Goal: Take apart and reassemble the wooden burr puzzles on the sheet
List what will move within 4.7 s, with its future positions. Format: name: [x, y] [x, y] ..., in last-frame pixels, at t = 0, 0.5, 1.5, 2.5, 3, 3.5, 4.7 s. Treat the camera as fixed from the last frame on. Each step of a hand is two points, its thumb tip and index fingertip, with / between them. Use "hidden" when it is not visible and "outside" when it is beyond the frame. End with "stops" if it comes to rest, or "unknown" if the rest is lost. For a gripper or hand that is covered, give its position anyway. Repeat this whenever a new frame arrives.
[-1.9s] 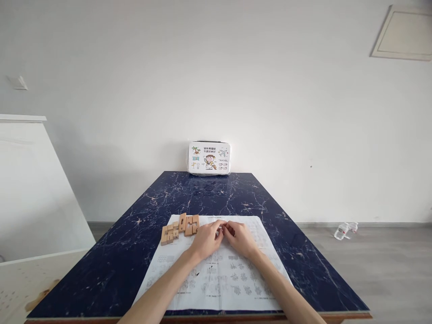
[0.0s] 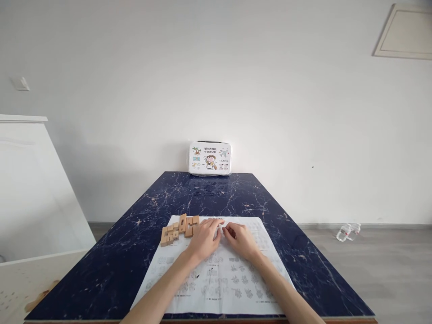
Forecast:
notched square wooden bar: [164, 236] [164, 236] [162, 238] [163, 243] [190, 278] [188, 277] [183, 278]
notched square wooden bar: [170, 234] [170, 234] [168, 235] [169, 240] [196, 274] [194, 274] [191, 277]
notched square wooden bar: [175, 231] [175, 231] [174, 233] [175, 237] [204, 271] [201, 272] [208, 271]
left hand: [218, 229]/[226, 223] [174, 244]/[171, 224] [177, 241]/[174, 224] [180, 247]/[176, 228] [210, 288]/[205, 254] [199, 291]/[197, 253] [192, 292]/[189, 258]
right hand: [225, 229]/[227, 237] [224, 230]/[229, 239] [223, 231]/[228, 240] [224, 231]/[229, 240] [223, 234]/[226, 242] [212, 270]/[207, 255] [211, 283]/[209, 256]

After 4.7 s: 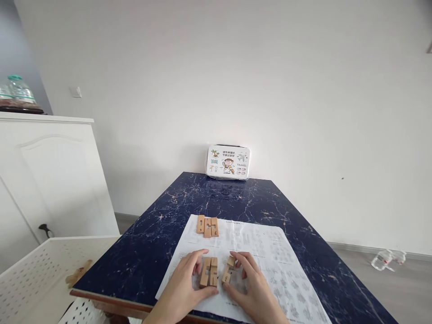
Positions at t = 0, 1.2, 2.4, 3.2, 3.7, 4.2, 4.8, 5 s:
notched square wooden bar: [205, 272] [202, 272] [191, 257] [197, 255] [204, 267] stops
notched square wooden bar: [213, 272] [215, 276] [215, 276] [215, 276] [215, 276] [221, 270] [231, 278] [232, 282]
notched square wooden bar: [229, 269] [230, 268] [238, 261] [234, 260] [231, 263] [231, 266] [229, 275] [230, 276]
left hand: [213, 287]/[209, 254] [205, 272]/[206, 255] [191, 249]/[200, 252] [194, 252]/[199, 248] [212, 271]/[212, 255] [226, 287]/[225, 246] [235, 294]/[235, 253] [236, 295]/[238, 257]
right hand: [231, 282]/[229, 255] [231, 279]/[233, 256] [245, 264]/[236, 262] [239, 268]/[234, 258] [239, 267]/[233, 265] [243, 266]/[235, 269] [239, 269]/[237, 268] [240, 268]/[238, 269]

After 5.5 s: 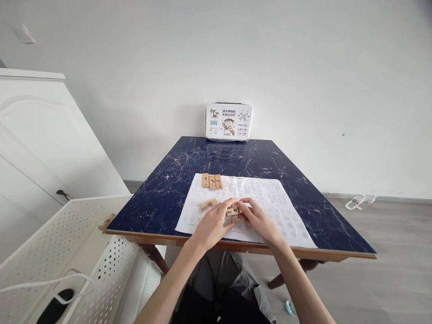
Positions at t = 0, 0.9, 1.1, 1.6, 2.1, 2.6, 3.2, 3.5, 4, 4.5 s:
notched square wooden bar: [209, 204] [209, 204] [209, 204] [209, 204] [209, 202] [209, 217] [236, 232] [242, 242] [245, 238] [249, 234]
notched square wooden bar: [234, 213] [239, 218] [239, 219] [206, 209] [197, 210] [207, 215] [226, 230] [236, 230] [239, 242] [242, 236]
notched square wooden bar: [232, 212] [235, 211] [235, 212] [202, 203] [191, 205] [204, 211] [227, 222] [238, 229] [240, 231] [240, 232]
left hand: [235, 223]/[240, 201] [240, 229]/[240, 200] [240, 231]/[241, 204] [210, 214]/[198, 194] [202, 215]/[190, 196] [209, 224]/[203, 201] [226, 240]/[229, 212] [236, 249]/[241, 219] [240, 257]/[238, 219] [237, 254]/[235, 211]
right hand: [240, 202]/[238, 208] [244, 207]/[243, 217] [244, 207]/[244, 219] [226, 212]/[224, 207] [216, 205]/[215, 205] [216, 209]/[216, 220] [237, 226]/[244, 247] [234, 238]/[232, 243] [245, 236]/[240, 235] [250, 227]/[256, 250]

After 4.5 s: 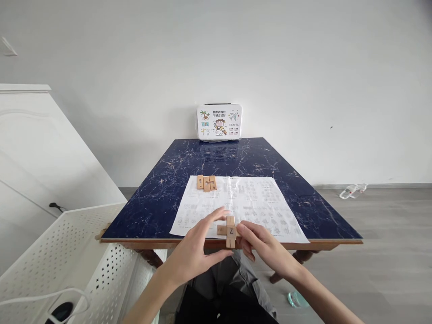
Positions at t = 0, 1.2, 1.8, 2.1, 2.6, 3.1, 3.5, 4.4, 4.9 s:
notched square wooden bar: [232, 231] [279, 193] [283, 189] stops
notched square wooden bar: [230, 234] [279, 192] [280, 187] stops
notched square wooden bar: [225, 230] [280, 192] [286, 189] stops
flat wooden piece with closed slot: [200, 183] [200, 183] [200, 183] [200, 183] [200, 183] [200, 183] [202, 181] [223, 211] [222, 207]
flat notched wooden piece: [207, 184] [207, 184] [207, 184] [207, 184] [207, 184] [207, 184] [209, 182] [231, 213] [226, 215]
flat notched wooden piece: [213, 183] [213, 183] [213, 183] [213, 183] [213, 183] [213, 183] [214, 182] [237, 215] [235, 217]
left hand: [229, 252]/[224, 210] [187, 210]/[183, 197] [185, 209]/[183, 199] [184, 209]/[183, 199] [185, 209]/[183, 199] [208, 195]/[204, 184] [221, 186]/[214, 175] [232, 223]/[234, 199] [221, 209]/[224, 199]
right hand: [239, 224]/[246, 247] [261, 201]/[262, 208] [265, 197]/[270, 202] [257, 194]/[263, 200] [245, 205]/[247, 212] [247, 202]/[248, 210] stops

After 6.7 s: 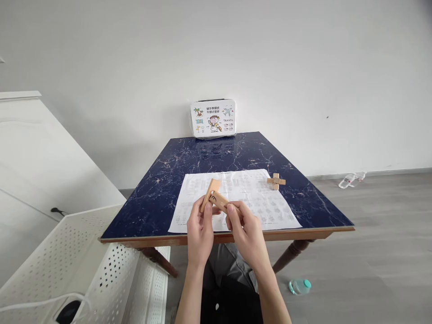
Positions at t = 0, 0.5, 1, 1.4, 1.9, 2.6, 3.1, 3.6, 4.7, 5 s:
flat wooden piece with closed slot: [210, 194] [211, 200] [215, 199] [212, 198] [224, 204] [221, 204] [195, 202] [207, 207] [213, 215] [212, 215]
flat notched wooden piece: [216, 211] hidden hidden hidden hidden hidden [216, 210] [225, 198] [223, 207] [224, 206]
flat notched wooden piece: [221, 202] [221, 206] [224, 204] [221, 208] [220, 202] [216, 203] [192, 205] [206, 206] [216, 213] [215, 213]
left hand: [211, 204]/[212, 197] [214, 207]/[213, 195] [217, 210]/[216, 192] [210, 207]/[212, 194] [222, 213]/[226, 200] [217, 211]/[221, 202] [201, 206]/[198, 200] [215, 216]/[208, 205] [224, 226]/[218, 211] [222, 226]/[217, 212]
right hand: [230, 206]/[225, 215] [228, 207]/[223, 217] [230, 203]/[224, 213] [228, 206]/[219, 208] [231, 204]/[222, 200] [223, 208]/[215, 205] [222, 210]/[219, 200] [231, 199]/[230, 207] stops

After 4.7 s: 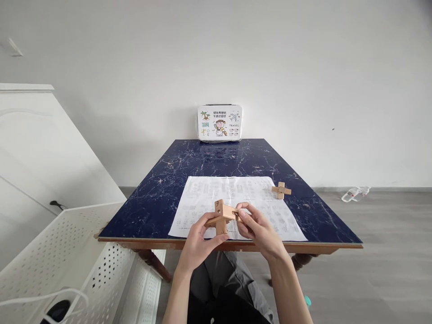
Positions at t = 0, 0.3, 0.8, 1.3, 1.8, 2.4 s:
flat wooden piece with closed slot: [217, 221] [217, 220] [225, 222] [228, 220] [230, 224] [264, 191]
flat notched wooden piece: [229, 212] [230, 212] [224, 222] [217, 220] [218, 225] [262, 188]
flat notched wooden piece: [221, 219] [220, 218] [220, 221] [223, 220] [226, 230] [265, 193]
left hand: [228, 233]/[222, 216] [228, 232]/[222, 217] [219, 220]/[221, 225] [212, 228]/[214, 197] [224, 232]/[222, 207] [196, 210]/[197, 207]
right hand: [240, 209]/[236, 213] [239, 210]/[234, 213] [233, 214]/[227, 217] [229, 216]/[225, 218] [232, 219]/[228, 224] [267, 192]/[269, 195]

